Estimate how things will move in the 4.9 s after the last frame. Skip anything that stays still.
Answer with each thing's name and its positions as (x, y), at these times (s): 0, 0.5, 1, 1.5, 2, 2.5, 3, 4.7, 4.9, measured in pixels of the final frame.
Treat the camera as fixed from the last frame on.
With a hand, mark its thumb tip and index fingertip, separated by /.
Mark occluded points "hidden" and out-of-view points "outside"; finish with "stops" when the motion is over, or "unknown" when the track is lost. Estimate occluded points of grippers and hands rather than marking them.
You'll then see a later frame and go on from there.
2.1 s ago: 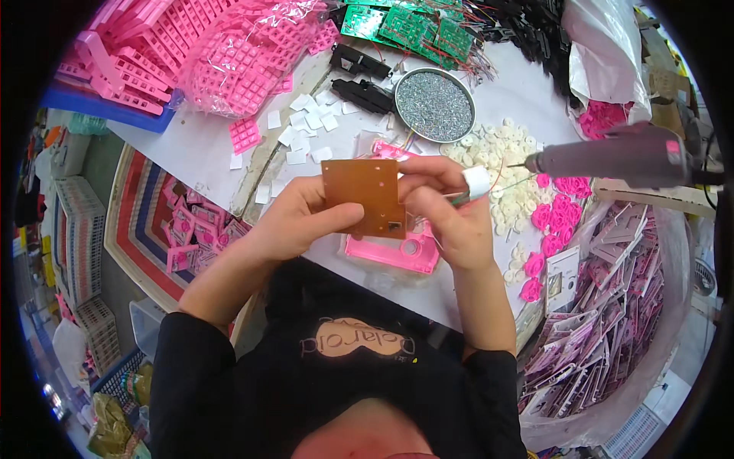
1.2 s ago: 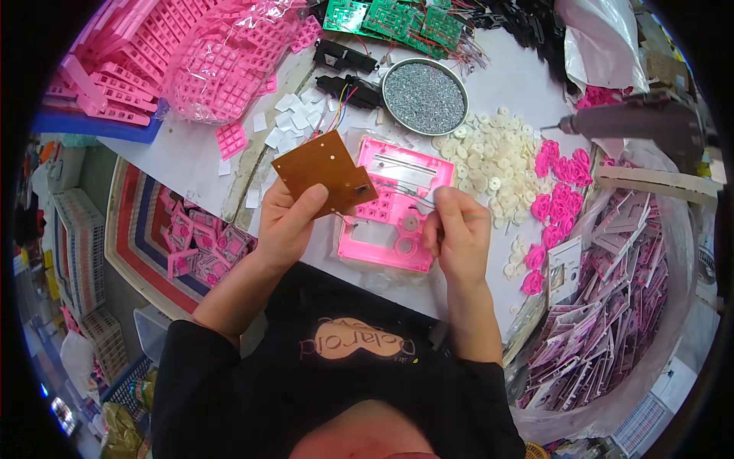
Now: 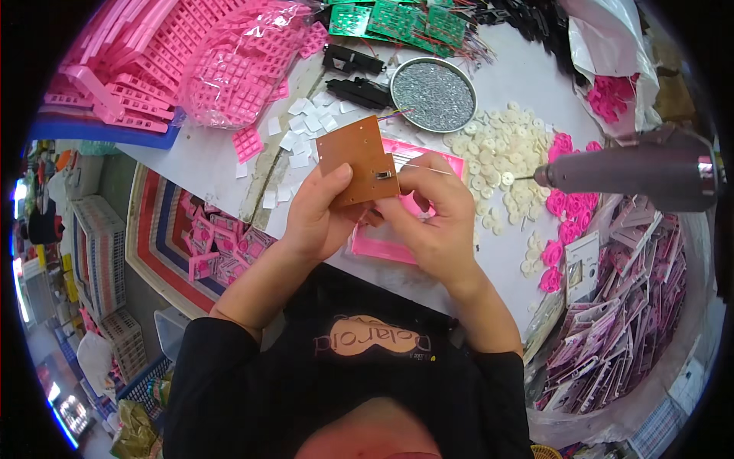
brown circuit board with wires: (357, 163) (347, 228) (382, 254) (412, 266) (403, 200) (401, 201) (393, 194) stops
gray electric screwdriver: (628, 172) (628, 172) (628, 172) (628, 172) (628, 172) (628, 172) (628, 172) (538, 261) (533, 257)
left hand: (335, 166)/(371, 152) (339, 240)/(345, 223) (364, 279)/(367, 260) (372, 266)/(380, 252) (359, 273)/(376, 242) (350, 277)/(362, 240) (370, 265)/(381, 220) (403, 234)/(411, 222) (404, 235)/(404, 226)
right hand: (385, 202)/(391, 188) (492, 302)/(503, 282) (404, 269)/(380, 237) (444, 258)/(425, 224) (411, 197)/(401, 172) (408, 195)/(404, 161) (411, 237)/(404, 201) (488, 284)/(506, 225) (456, 265)/(474, 209)

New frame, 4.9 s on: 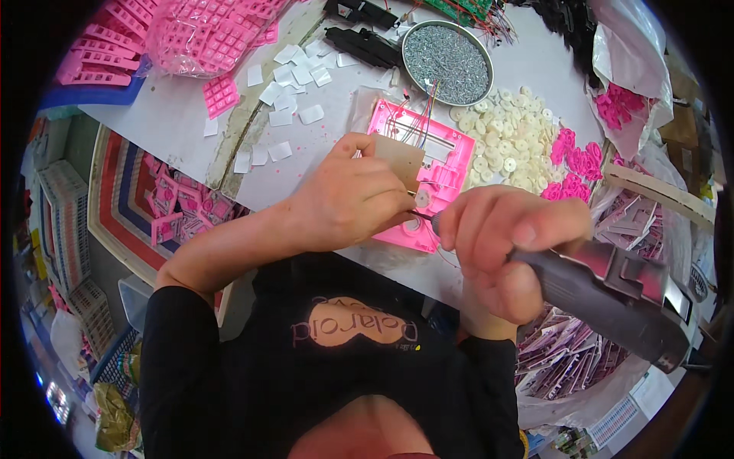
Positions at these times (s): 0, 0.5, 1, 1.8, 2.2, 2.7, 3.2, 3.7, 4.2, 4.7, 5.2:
gray electric screwdriver: (573, 287) (544, 202) (572, 244) (527, 243) (497, 269) (532, 247) (502, 169) (617, 151) stops
left hand: (402, 216)/(406, 207) (377, 202)/(366, 198) (381, 199)/(385, 192) (437, 51)/(427, 50) (422, 106)/(421, 95) (373, 205)/(373, 195) (376, 234)/(363, 223) (365, 209)/(372, 200) (368, 202)/(373, 194) (369, 207)/(367, 202) (361, 202)/(367, 197)
right hand: (500, 288)/(534, 230) (449, 165)/(471, 144) (497, 236)/(512, 175) (425, 223)/(450, 191) (383, 222)/(400, 213) (455, 260)/(463, 207) (375, 138)/(406, 131) (379, 178)/(384, 138) (390, 191)/(386, 179) (388, 198)/(384, 187) (392, 197)/(387, 185)

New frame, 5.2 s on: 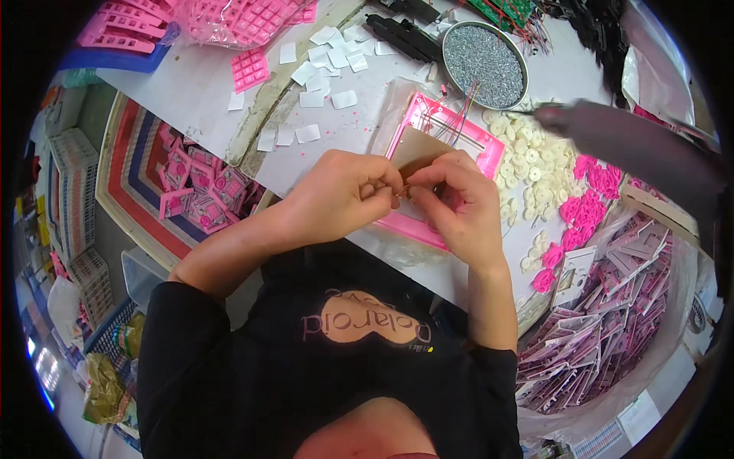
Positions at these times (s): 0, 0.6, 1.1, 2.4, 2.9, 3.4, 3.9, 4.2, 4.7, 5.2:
left hand: (386, 194)/(392, 189) (389, 198)/(388, 190) (389, 197)/(390, 191) (392, 199)/(401, 187) (346, 208)/(362, 168) (338, 191)/(357, 172) (380, 186)/(396, 170) (394, 201)/(411, 158) (406, 234)/(435, 210) (400, 248)/(424, 238)
right hand: (418, 192)/(414, 179) (417, 188)/(413, 175) (420, 184)/(420, 170) (401, 217)/(400, 201) (405, 224)/(402, 203) (393, 229)/(394, 193) (404, 235)/(401, 202) (423, 225)/(422, 196) (450, 247)/(453, 231) (439, 250)/(442, 242)

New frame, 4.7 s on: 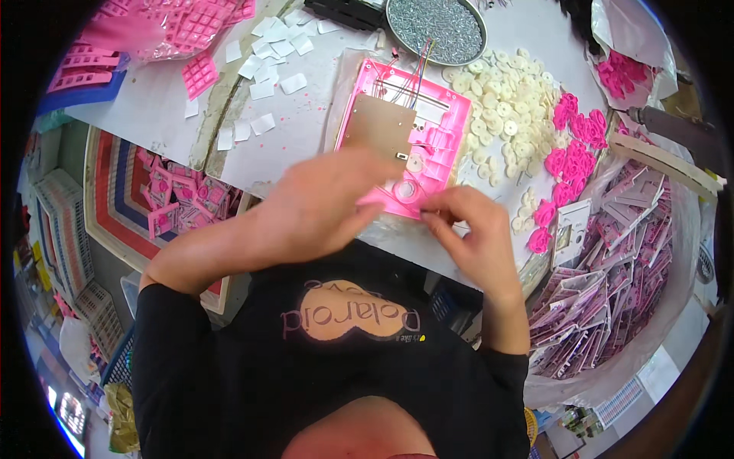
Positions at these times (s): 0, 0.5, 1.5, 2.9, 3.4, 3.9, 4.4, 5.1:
left hand: (374, 209)/(399, 177) (375, 225)/(398, 210) (375, 231)/(409, 220) (371, 72)/(366, 54) (418, 86)/(409, 79) (416, 88)/(408, 80) (413, 104)/(416, 94) (395, 138)/(406, 127)
right hand: (427, 216)/(427, 198) (417, 222)/(419, 212) (421, 230)/(425, 213) (424, 96)/(428, 100) (375, 163)/(366, 152) (437, 123)/(441, 107) (415, 150)/(419, 144) (420, 159)/(423, 149)

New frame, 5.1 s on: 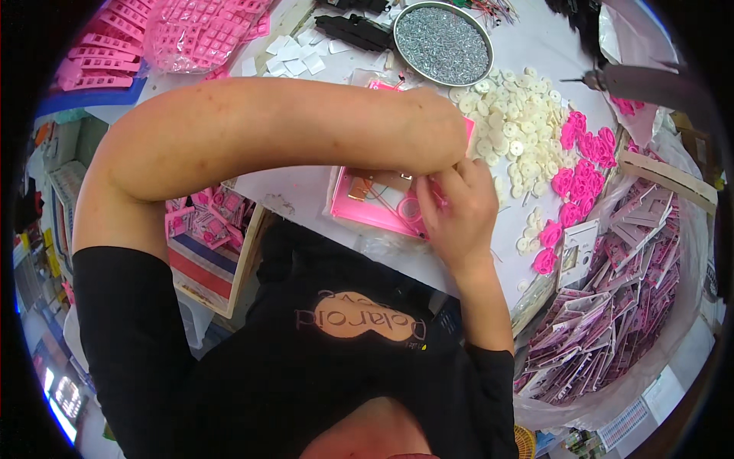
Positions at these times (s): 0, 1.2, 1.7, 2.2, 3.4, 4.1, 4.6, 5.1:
black plastic module: (354, 31) (354, 31) (354, 31) (354, 31) (354, 31) (354, 31) (357, 12) (400, 164)
left hand: (402, 157)/(413, 147) (414, 123)/(420, 122) (421, 130)/(420, 126) (354, 17)/(352, 10) (404, 113)/(403, 106) (389, 122)/(390, 111) (380, 122)/(383, 113) (385, 125)/(388, 117)
right hand: (425, 178)/(428, 169) (439, 173)/(433, 154) (432, 171)/(428, 141) (430, 182)/(430, 146) (423, 106)/(423, 103) (429, 141)/(406, 101) (371, 39)/(377, 5) (422, 183)/(425, 132)

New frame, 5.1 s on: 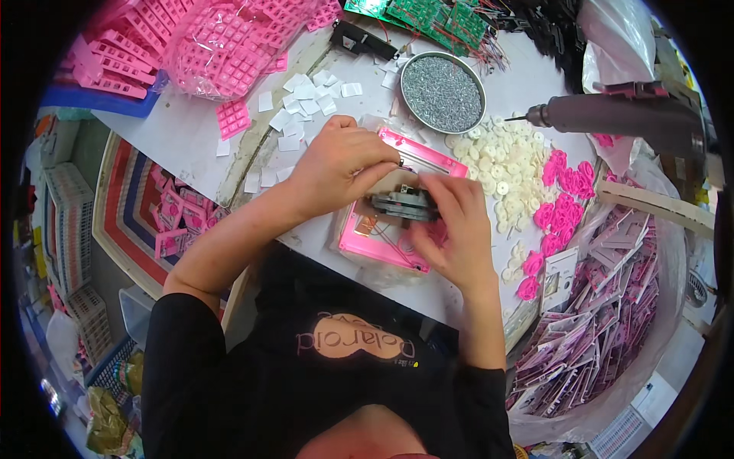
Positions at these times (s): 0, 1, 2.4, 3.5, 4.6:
gray electric screwdriver: (622, 119) (622, 119) (622, 119) (622, 119) (566, 256)
black plastic module: (404, 205) (409, 197) (399, 198) (398, 199) (422, 195)
left hand: (390, 169)/(393, 162) (393, 178)/(391, 172) (398, 179)/(397, 172) (402, 179)/(393, 170) (408, 219)/(407, 209)
right hand: (420, 222)/(426, 177) (407, 212)/(422, 162) (419, 219)/(417, 193) (418, 226)/(414, 187) (543, 282)/(576, 194)

